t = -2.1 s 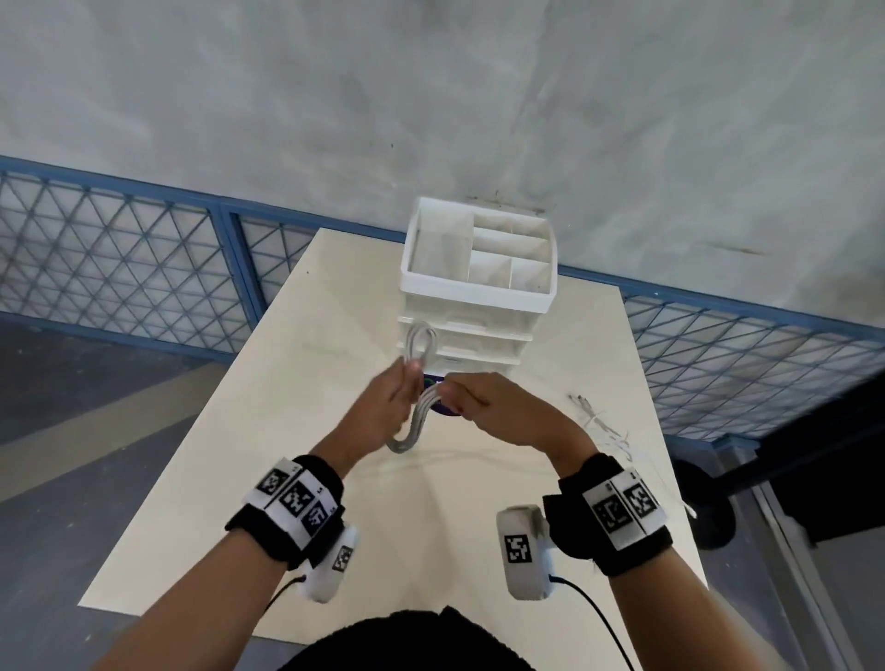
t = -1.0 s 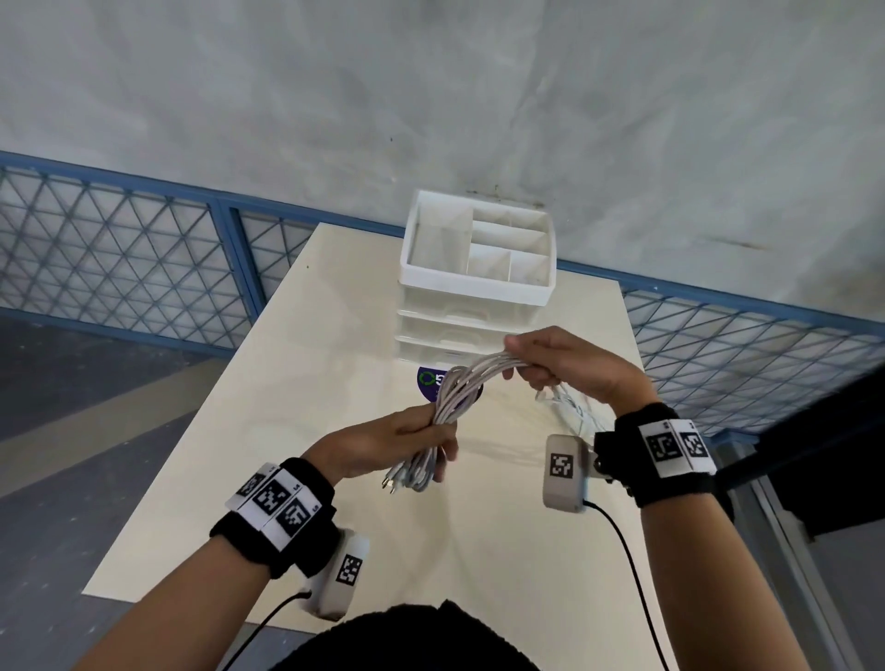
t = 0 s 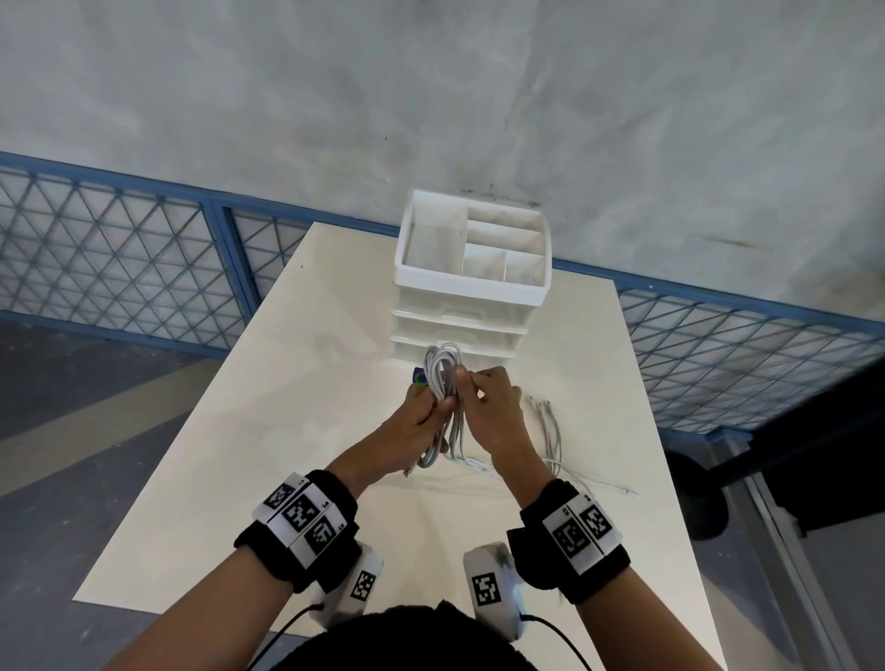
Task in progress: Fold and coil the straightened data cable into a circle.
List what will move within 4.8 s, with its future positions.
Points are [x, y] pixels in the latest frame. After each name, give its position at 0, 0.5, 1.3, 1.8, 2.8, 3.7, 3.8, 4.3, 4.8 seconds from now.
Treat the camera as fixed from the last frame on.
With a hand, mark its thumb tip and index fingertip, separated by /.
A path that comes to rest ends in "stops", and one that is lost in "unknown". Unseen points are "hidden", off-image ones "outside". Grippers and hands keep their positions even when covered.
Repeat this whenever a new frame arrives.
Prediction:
white data cable bundle: [442, 398] [433, 401] [341, 355] [441, 420] [450, 433] [439, 396] [436, 402] [426, 404] [448, 425]
left hand: [453, 394]/[451, 414] [449, 393]/[454, 423] [353, 320]/[354, 342] [443, 400]/[449, 418] [469, 441]/[450, 459] [457, 395]/[449, 421] [455, 399]/[458, 414] [457, 406]/[452, 421] [489, 440]/[480, 424]
right hand: [460, 365]/[447, 400] [459, 371]/[446, 418] [429, 445]/[437, 470] [459, 382]/[477, 400] [453, 383]/[477, 379] [473, 341]/[459, 368] [465, 345]/[449, 373] [440, 356]/[433, 381] [448, 323]/[467, 362]

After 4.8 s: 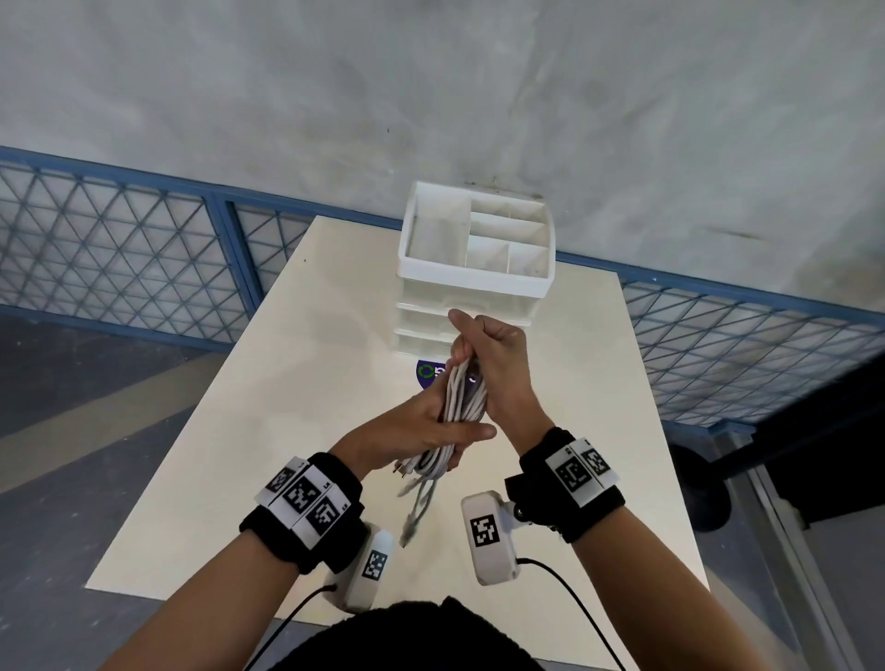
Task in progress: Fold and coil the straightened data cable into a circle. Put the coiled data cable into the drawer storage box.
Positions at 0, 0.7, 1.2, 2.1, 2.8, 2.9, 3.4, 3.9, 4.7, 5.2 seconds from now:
white data cable bundle: [452, 415] [390, 333] [393, 357] [429, 370] [434, 389] [434, 395] [435, 401] [475, 381] [488, 312] [445, 351]
translucent plastic drawer: [458, 325] [458, 325] [458, 325] [458, 325] [458, 325] [458, 325] [458, 325] [458, 325] [453, 337] [443, 349]
left hand: [493, 430]/[484, 413] [423, 317]/[405, 365] [422, 342]/[432, 361] [469, 369]/[470, 363] [457, 348]/[449, 362] [440, 329]/[435, 339] [436, 335]/[422, 359] [470, 324]/[476, 349] [436, 350]/[461, 360] [428, 359]/[455, 374]
right hand: [452, 314]/[471, 352] [409, 406]/[397, 414] [429, 393]/[429, 370] [425, 422]/[408, 387] [422, 438]/[434, 434] [422, 448]/[443, 442] [423, 441]/[430, 440] [470, 413]/[483, 421] [477, 337]/[500, 342] [442, 370]/[464, 345]

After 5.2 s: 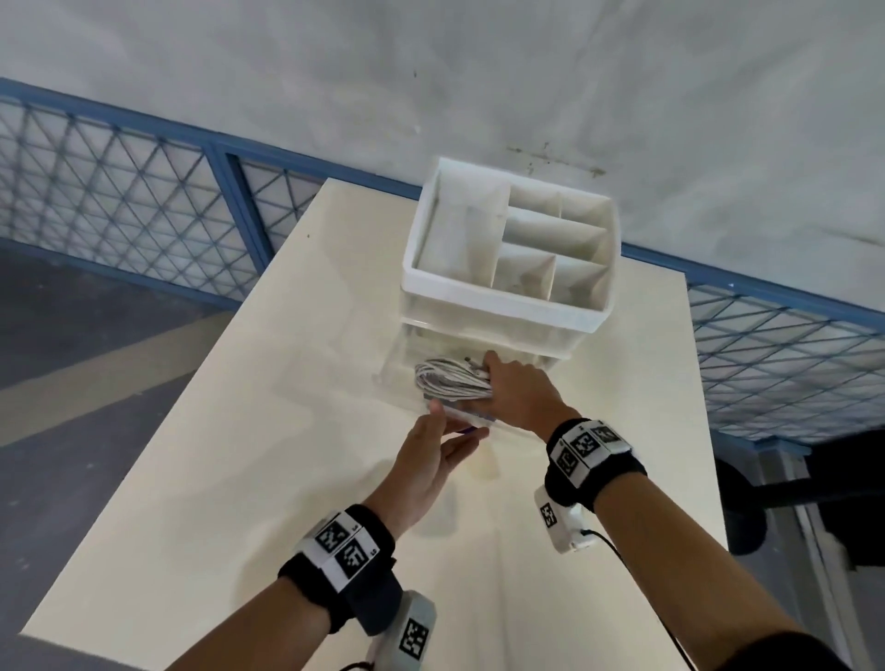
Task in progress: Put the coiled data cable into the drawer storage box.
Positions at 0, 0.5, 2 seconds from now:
white data cable bundle: [459, 379] [457, 388] [478, 351]
translucent plastic drawer: [454, 387] [451, 386] [474, 353]
left hand: [433, 398]/[466, 421] [436, 398]/[470, 409] [487, 355]/[484, 369]
right hand: [452, 408]/[484, 371] [470, 378]/[481, 375] [516, 354]/[523, 373]

